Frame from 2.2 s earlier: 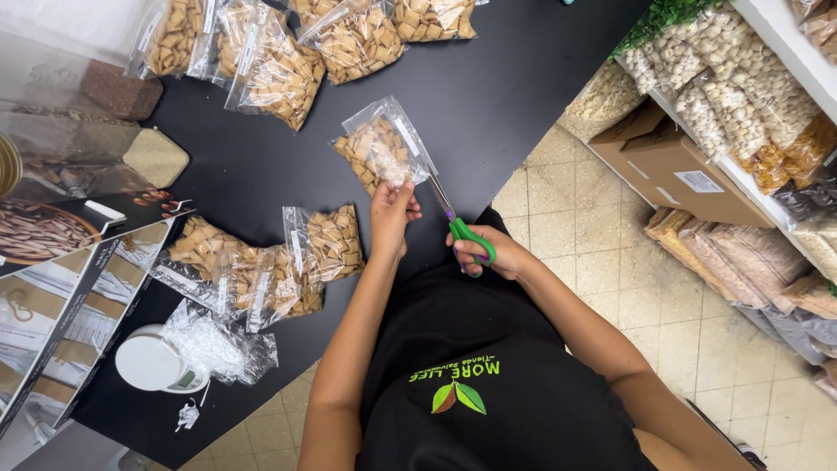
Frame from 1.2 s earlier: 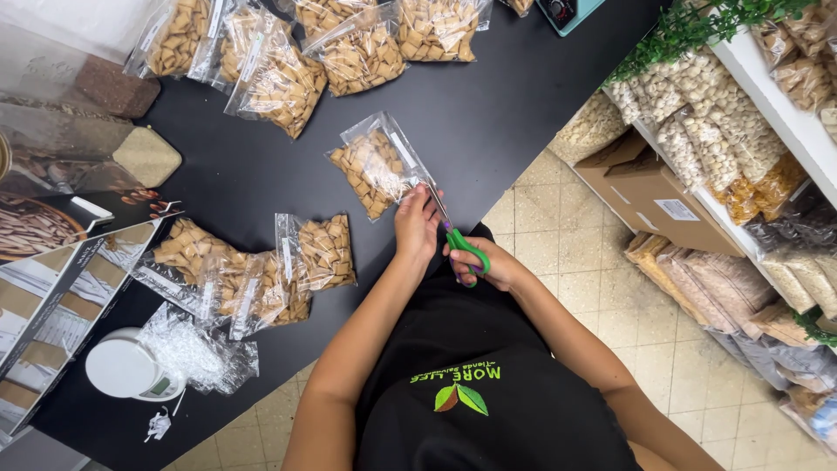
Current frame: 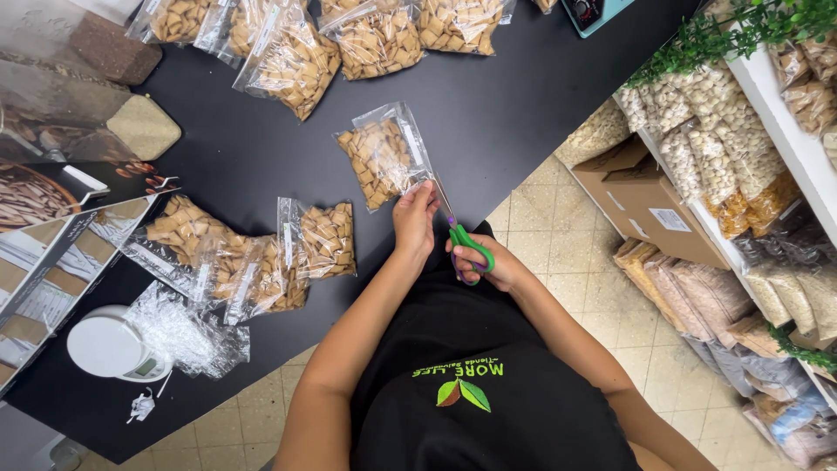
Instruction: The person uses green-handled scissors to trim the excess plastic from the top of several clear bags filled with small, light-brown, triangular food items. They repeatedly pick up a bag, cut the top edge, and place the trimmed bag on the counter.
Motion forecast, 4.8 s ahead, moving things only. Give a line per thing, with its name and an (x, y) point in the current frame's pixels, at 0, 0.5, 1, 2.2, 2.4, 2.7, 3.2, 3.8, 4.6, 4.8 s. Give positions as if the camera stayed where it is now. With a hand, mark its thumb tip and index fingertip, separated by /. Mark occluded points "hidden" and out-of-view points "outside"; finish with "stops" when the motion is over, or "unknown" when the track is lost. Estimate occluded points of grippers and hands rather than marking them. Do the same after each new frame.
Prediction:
green-handled scissors: (455, 229) (451, 230) (449, 225) (444, 184) (447, 168) (481, 145) (485, 199) (451, 190) (319, 170) (271, 211)
clear bag of brown snacks: (382, 158) (382, 160) (384, 162) (385, 168) (384, 168) (387, 170) (387, 170) (388, 172) (322, 174) (255, 209)
clear plastic offcut: hidden hidden hidden hidden (407, 166) (424, 175) (274, 141) (145, 329) (125, 327) (125, 327)
left hand: (430, 181)/(430, 186) (430, 185)/(428, 189) (430, 190)/(429, 192) (418, 215)/(416, 215) (417, 216)/(415, 218) (409, 220)/(410, 219) (266, 184)/(273, 190) (137, 352)/(142, 344) (247, 258)/(241, 236) (227, 259)/(207, 240)
right hand: (451, 248)/(452, 250) (447, 246)/(445, 248) (443, 240)/(443, 244) (438, 193)/(436, 201) (441, 177)/(437, 186) (469, 154)/(463, 160) (469, 210)/(467, 211) (429, 207)/(440, 201) (308, 193)/(308, 165) (269, 248)/(260, 217)

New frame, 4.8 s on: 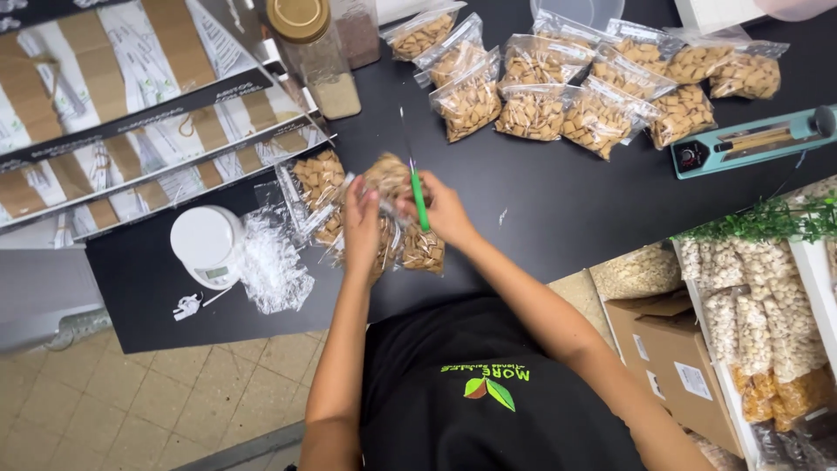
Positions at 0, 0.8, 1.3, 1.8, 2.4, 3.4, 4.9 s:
green-handled scissors: (415, 179) (543, 259) (562, 235) (565, 235) (571, 312) (540, 295) (535, 289)
clear bag of brown snacks: (467, 102) (479, 109) (510, 199) (518, 209) (524, 208) (512, 212) (509, 213)
left hand: (376, 193)/(362, 176) (466, 103)/(464, 101) (529, 243)/(529, 227) (515, 220)/(519, 197) (534, 239)/(551, 219) (531, 258)/(523, 256) (530, 249)/(527, 254)
right hand: (397, 205)/(403, 180) (521, 272)/(525, 264) (538, 240)/(543, 233) (537, 243)/(550, 234) (574, 330)/(554, 327) (535, 306)/(524, 308) (520, 302)/(519, 306)

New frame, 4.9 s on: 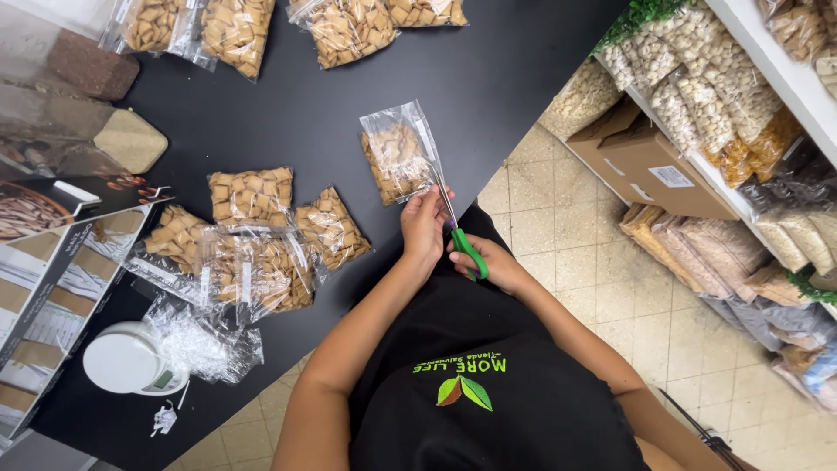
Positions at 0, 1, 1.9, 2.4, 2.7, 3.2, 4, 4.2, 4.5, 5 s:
green-handled scissors: (456, 232) (456, 228) (453, 222) (446, 202) (444, 193) (441, 176) (470, 111) (468, 141) (441, 154) (342, 205)
clear bag of brown snacks: (398, 157) (396, 156) (392, 156) (390, 160) (391, 160) (388, 160) (389, 160) (389, 160) (395, 160) (341, 165)
clear plastic offcut: hidden hidden hidden hidden hidden hidden (413, 153) (361, 149) (283, 99) (283, 99)
left hand: (436, 187)/(436, 193) (437, 186)/(437, 189) (436, 185)/(431, 192) (434, 187)/(434, 192) (433, 188)/(434, 192) (429, 190)/(430, 193) (421, 202)/(425, 202) (368, 187)/(370, 187) (330, 159)/(329, 159) (325, 185)/(329, 178)
right hand: (448, 255)/(450, 257) (448, 252)/(454, 256) (444, 244)/(445, 243) (437, 223)/(439, 225) (434, 212)/(439, 217) (433, 196)/(439, 202) (453, 129)/(456, 133) (445, 169)/(456, 158) (423, 186)/(432, 162) (339, 227)/(328, 191)

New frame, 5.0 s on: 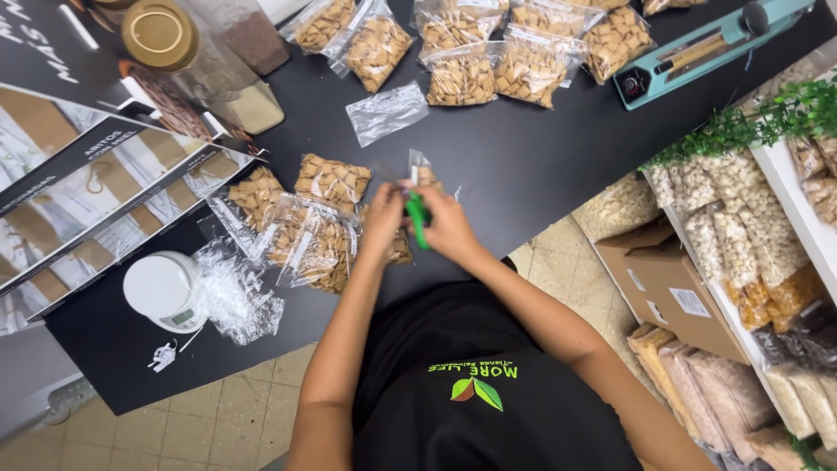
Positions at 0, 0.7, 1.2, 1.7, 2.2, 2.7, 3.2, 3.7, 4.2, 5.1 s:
green-handled scissors: (413, 207) (504, 240) (508, 243) (518, 217) (526, 190) (530, 255) (510, 261) (514, 253) stops
clear bag of brown snacks: (421, 177) (397, 202) stops
clear bag of brown snacks: (373, 50) (373, 50) (376, 41) (440, 98) (500, 170) (503, 171) (507, 162) (504, 164) stops
left hand: (404, 187)/(406, 184) (345, 145)/(336, 131) (357, 63)/(350, 40) (452, 167)/(453, 140) (490, 224)/(483, 211) (497, 208)/(495, 213) (503, 198)/(502, 207) (510, 208)/(504, 212) stops
right hand: (403, 224)/(407, 191) (487, 260)/(493, 237) (491, 262)/(497, 241) (494, 235)/(502, 214) (503, 205)/(519, 190) (514, 272)/(512, 255) (501, 280)/(497, 276) (503, 269)/(499, 269) (499, 268)/(498, 267) (502, 263)/(499, 261)

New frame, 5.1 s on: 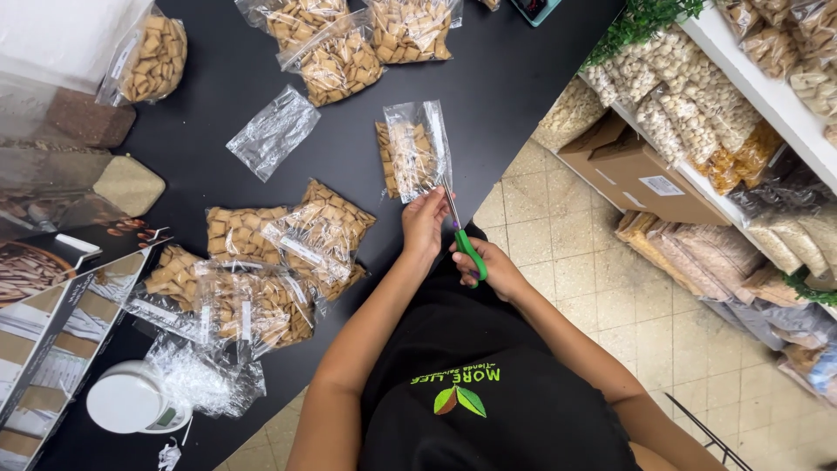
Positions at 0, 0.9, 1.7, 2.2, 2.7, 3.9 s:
green-handled scissors: (460, 233) (459, 231) (455, 210) (455, 197) (457, 186) (466, 172)
left hand: (443, 187)/(440, 193) (444, 191)/(441, 198) (449, 198)/(447, 200) (449, 201)/(447, 202) (447, 201)/(447, 201) (300, 165)/(302, 158)
right hand: (452, 256)/(450, 253) (449, 252)/(448, 250) (448, 224)/(447, 230) (446, 210)/(446, 218) (447, 200)/(449, 209) (445, 199)/(459, 181)

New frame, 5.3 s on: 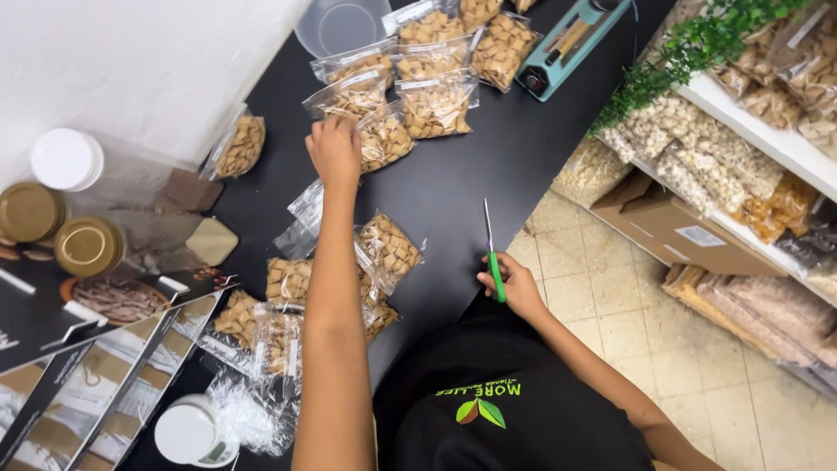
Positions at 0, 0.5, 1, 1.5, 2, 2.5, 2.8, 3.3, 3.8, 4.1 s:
green-handled scissors: (492, 254) (497, 195) (509, 188) (499, 284) (491, 269) (494, 269) (492, 265) stops
clear bag of brown snacks: (381, 137) (463, 189) (458, 195) (458, 189) (458, 194) (451, 197) stops
left hand: (358, 132)/(352, 125) (473, 223)/(466, 212) (458, 226)/(460, 200) (465, 216)/(463, 196) (456, 228)/(427, 206) (468, 228)/(463, 235) (468, 229)/(467, 235) (474, 227)/(471, 230) stops
right hand: (478, 278)/(482, 260) (476, 210)/(485, 199) (488, 207)/(498, 190) (501, 303)/(492, 303) (488, 290)/(484, 291) (492, 290)/(485, 288) (491, 285)/(484, 282) stops

